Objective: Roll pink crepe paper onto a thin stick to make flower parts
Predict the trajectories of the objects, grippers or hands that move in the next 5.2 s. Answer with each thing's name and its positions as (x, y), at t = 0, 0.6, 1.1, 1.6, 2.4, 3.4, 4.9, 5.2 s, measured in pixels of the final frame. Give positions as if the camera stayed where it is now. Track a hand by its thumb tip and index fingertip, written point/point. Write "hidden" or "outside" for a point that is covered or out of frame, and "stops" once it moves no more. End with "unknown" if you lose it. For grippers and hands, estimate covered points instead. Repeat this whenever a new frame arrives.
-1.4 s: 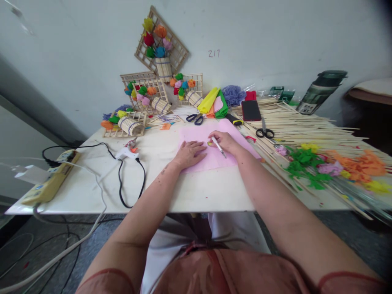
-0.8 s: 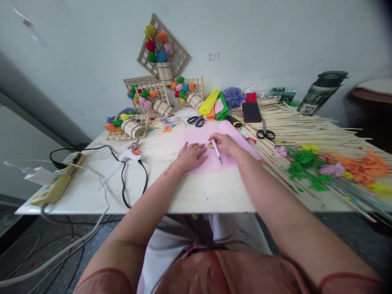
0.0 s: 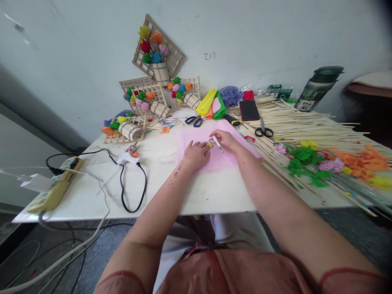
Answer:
white pen: (218, 144) (221, 144) (221, 144) (221, 145) (220, 145) (221, 132) (219, 130) (219, 127)

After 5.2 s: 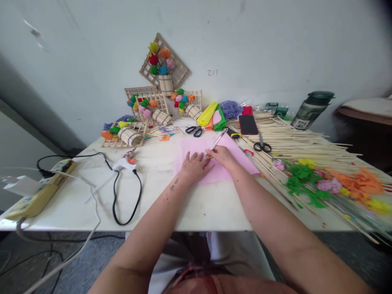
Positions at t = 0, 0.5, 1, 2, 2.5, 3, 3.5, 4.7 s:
left hand: (213, 166)/(210, 158) (215, 169)/(209, 157) (215, 170)/(209, 158) (214, 169)/(210, 158) (215, 169)/(210, 158) (215, 169)/(210, 158) (218, 173)/(209, 158) (219, 174)/(209, 158)

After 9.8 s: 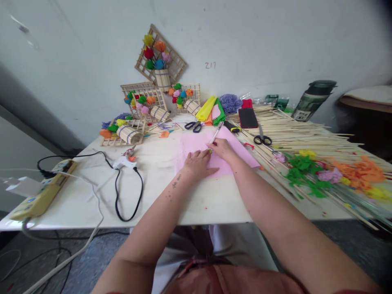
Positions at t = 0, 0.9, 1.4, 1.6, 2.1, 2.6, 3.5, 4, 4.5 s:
left hand: (220, 168)/(212, 154) (219, 165)/(212, 153) (219, 165)/(212, 153) (219, 165)/(212, 153) (219, 165)/(213, 153) (219, 165)/(212, 153) (219, 165)/(212, 153) (218, 163)/(213, 153) (213, 158)/(213, 154)

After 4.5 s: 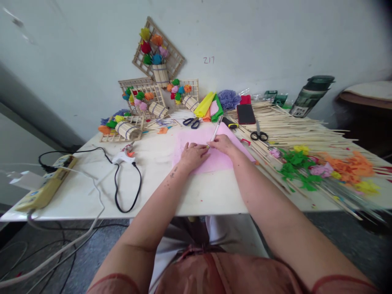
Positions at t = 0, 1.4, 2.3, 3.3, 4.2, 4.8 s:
left hand: (210, 154)/(210, 150) (208, 154)/(204, 145) (208, 154)/(203, 144) stops

